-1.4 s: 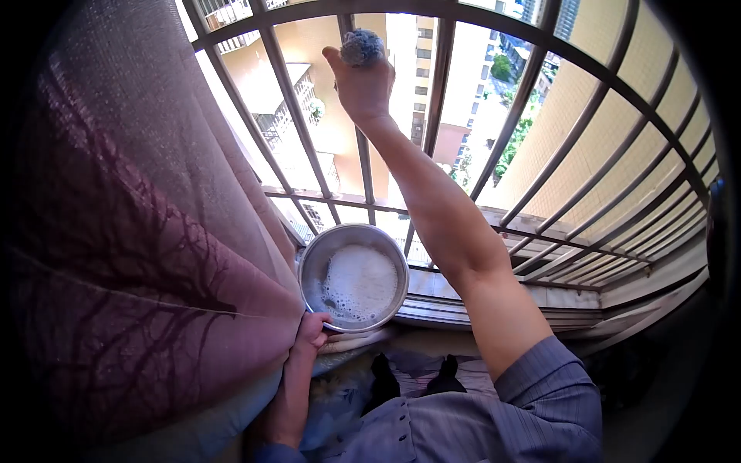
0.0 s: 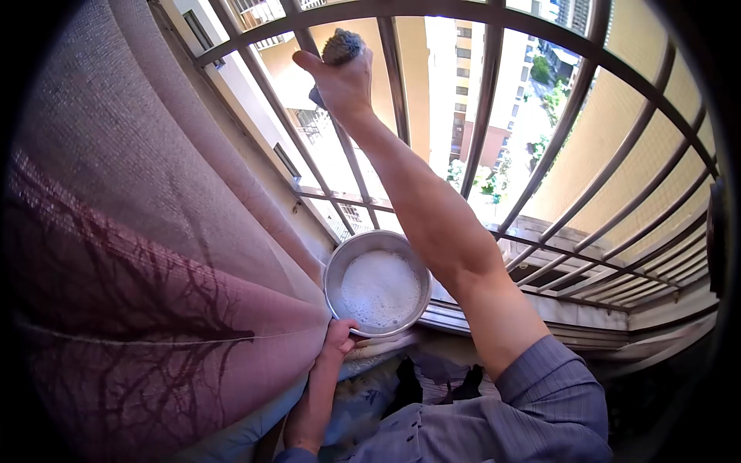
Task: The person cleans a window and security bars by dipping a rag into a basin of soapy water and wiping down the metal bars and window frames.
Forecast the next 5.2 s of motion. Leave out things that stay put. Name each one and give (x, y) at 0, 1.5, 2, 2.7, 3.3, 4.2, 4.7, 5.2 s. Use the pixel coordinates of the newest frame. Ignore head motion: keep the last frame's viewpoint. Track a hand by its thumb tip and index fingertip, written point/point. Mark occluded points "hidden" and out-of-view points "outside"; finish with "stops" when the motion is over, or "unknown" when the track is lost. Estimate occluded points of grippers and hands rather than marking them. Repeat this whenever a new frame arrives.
round metal basin: (376, 284) (365, 293) (364, 293) (363, 293) (359, 299) (367, 297) stops
blue-gray cleaning rag: (339, 52) (281, 61) (264, 63) (293, 109) (300, 181) (325, 198) (351, 198) (373, 215)
left hand: (356, 322)/(354, 314) (348, 333)/(347, 325) (347, 333)/(346, 325) (346, 330)/(345, 324) (347, 334)/(343, 325) (348, 335)/(344, 320) stops
right hand: (302, 55)/(340, 44) (258, 52)/(281, 51) (251, 81)/(262, 70) (278, 118)/(292, 101) (305, 184)/(307, 166) (337, 184)/(338, 174) (363, 220)/(360, 207) (383, 211)/(384, 193)

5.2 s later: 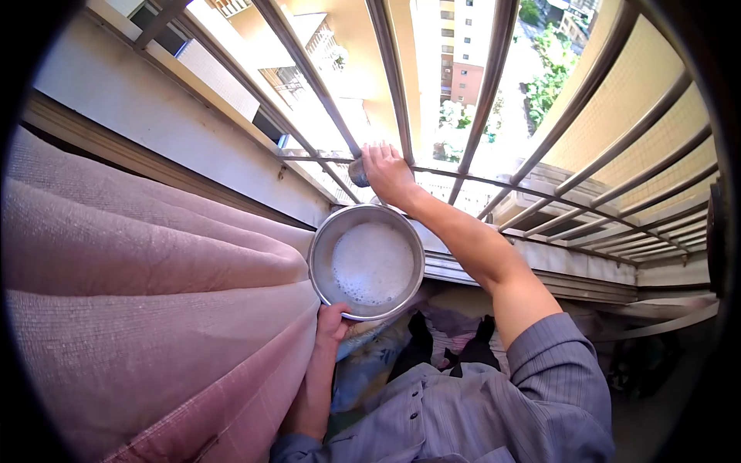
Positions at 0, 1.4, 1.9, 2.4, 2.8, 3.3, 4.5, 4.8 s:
round metal basin: (366, 262) (375, 262) (381, 261) (385, 264) (396, 265) (409, 269) (503, 281) (518, 280)
blue-gray cleaning rag: (359, 172) (402, 180) (443, 177) (454, 187) (515, 206) (526, 222) (605, 217) (627, 234)
left hand: (348, 306)/(344, 292) (352, 307)/(352, 291) (355, 308)/(357, 288) (355, 310)/(357, 290) (362, 311)/(367, 290) (373, 310)/(376, 291) (480, 327)/(477, 311) (493, 325)/(488, 307)
right hand: (371, 166)/(370, 144) (413, 174)/(414, 151) (464, 202)/(451, 184) (471, 182)/(471, 161) (545, 190)/(546, 168) (545, 215)/(542, 191) (611, 216)/(609, 204) (630, 238)/(632, 225)

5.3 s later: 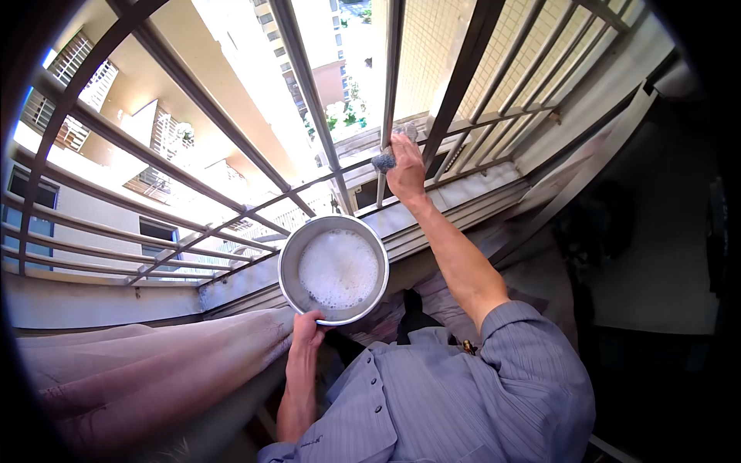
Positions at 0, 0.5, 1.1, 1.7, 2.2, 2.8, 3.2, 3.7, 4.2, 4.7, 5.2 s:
round metal basin: (333, 270) (342, 265) (351, 262) (377, 255) (398, 242) (408, 239) (416, 234) (417, 226) (413, 231) (419, 229) (422, 230)
blue-gray cleaning rag: (387, 157) (468, 66) (446, 45) (500, 101) (487, 84) (465, 133) (453, 128) (458, 135) (505, 126) (492, 134) (516, 114)
left hand: (322, 315)/(321, 301) (327, 311)/(326, 296) (333, 308)/(331, 293) (358, 297)/(357, 281) (381, 285)/(377, 270) (398, 280)/(392, 263) (405, 275)/(400, 262) (403, 264)/(396, 250) (394, 268)/(390, 254) (394, 261)/(392, 249) (400, 264)/(396, 253)
right hand: (396, 160)/(392, 138) (467, 69)/(496, 49) (450, 52)/(491, 33) (501, 95)/(500, 89) (480, 79)/(485, 77) (468, 142)/(487, 115) (460, 120)/(457, 105) (460, 134)/(458, 120) (507, 130)/(511, 116) (498, 137)/(495, 127) (510, 115)/(512, 106)

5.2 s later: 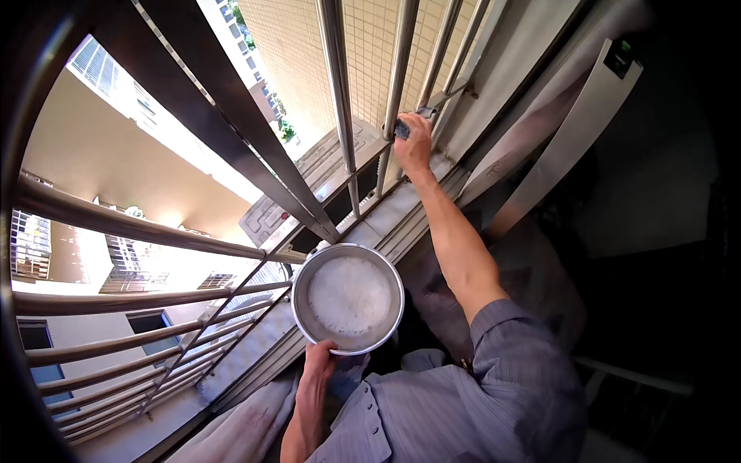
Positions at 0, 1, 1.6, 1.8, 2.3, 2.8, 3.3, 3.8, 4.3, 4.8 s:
round metal basin: (347, 299) (348, 293) (351, 298) (355, 292) (355, 286) (352, 296) (357, 288) (362, 282) (362, 283) (354, 286)
blue-gray cleaning rag: (406, 125) (395, 143) (391, 151) (383, 177) (373, 192) (366, 206) (412, 140) (443, 123) (420, 154) (409, 170)
left hand: (334, 345)/(330, 330) (333, 339)/(329, 321) (337, 337)/(334, 324) (340, 328)/(338, 315) (340, 321)/(338, 308) (337, 330)/(335, 318) (340, 321)/(338, 308) (345, 314)/(343, 302) (347, 313)/(344, 303) (343, 318)/(339, 307)
right hand: (400, 130)/(398, 117) (377, 150)/(394, 136) (372, 155)/(378, 157) (371, 177)/(373, 181) (364, 197)/(363, 193) (357, 212)/(358, 209) (399, 135)/(404, 136) (428, 122)/(430, 122) (415, 155)/(420, 153) (396, 179)/(402, 173)

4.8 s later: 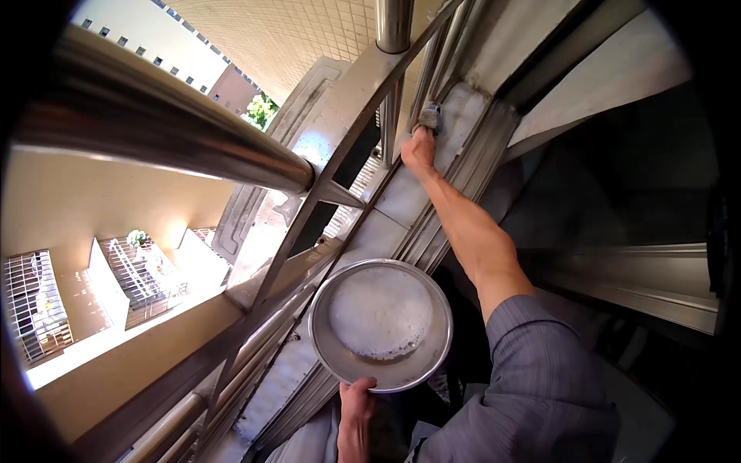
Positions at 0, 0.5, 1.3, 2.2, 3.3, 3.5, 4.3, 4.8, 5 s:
round metal basin: (380, 325) (373, 351) (370, 371) (360, 406) (343, 395) (339, 390) (343, 406) (350, 414) (357, 415)
blue-gray cleaning rag: (427, 118) (372, 212) (338, 274) hidden hidden hidden hidden hidden hidden
left hand: (373, 381)/(364, 361) (367, 407)/(357, 388) (373, 423)/(359, 403) (364, 457)/(350, 433) (350, 456)/(339, 430) (344, 451)/(332, 424) (349, 461)/(341, 438) (354, 460)/(343, 438) (358, 461)/(345, 436)
right hand: (410, 136)/(416, 124) (367, 231)/(367, 220) (345, 277)/(340, 274) unknown

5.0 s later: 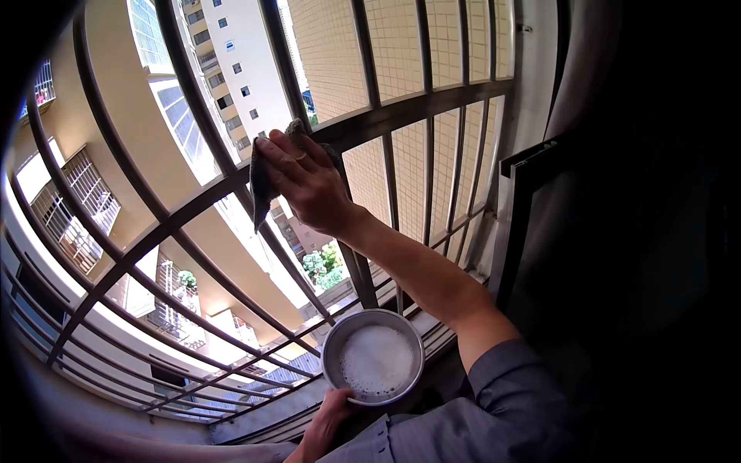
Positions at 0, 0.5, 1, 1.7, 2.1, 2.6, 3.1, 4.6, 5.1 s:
round metal basin: (373, 358) (383, 356) (388, 346) (393, 337) (388, 336) (384, 344) (387, 338) (380, 341) (389, 333)
blue-gray cleaning rag: (269, 174) (409, 64) (524, 97) (482, 121) (472, 75) (518, 95) (479, 85) (449, 21) outside
left hand: (355, 394)/(355, 381) (364, 393)/(366, 379) (380, 386)/(376, 371) (386, 378)/(380, 363) (381, 378)/(376, 364) (381, 386)/(370, 372) (380, 377)/(377, 368) (382, 385)/(381, 380) (390, 366)/(387, 362)
right hand: (278, 177)/(262, 160) (430, 55)/(421, 38) (524, 90)/(527, 89) (476, 103)/(478, 106) (468, 62)/(464, 67) (507, 81)/(501, 82) (470, 71)/(460, 75) (448, 10)/(454, 9) outside

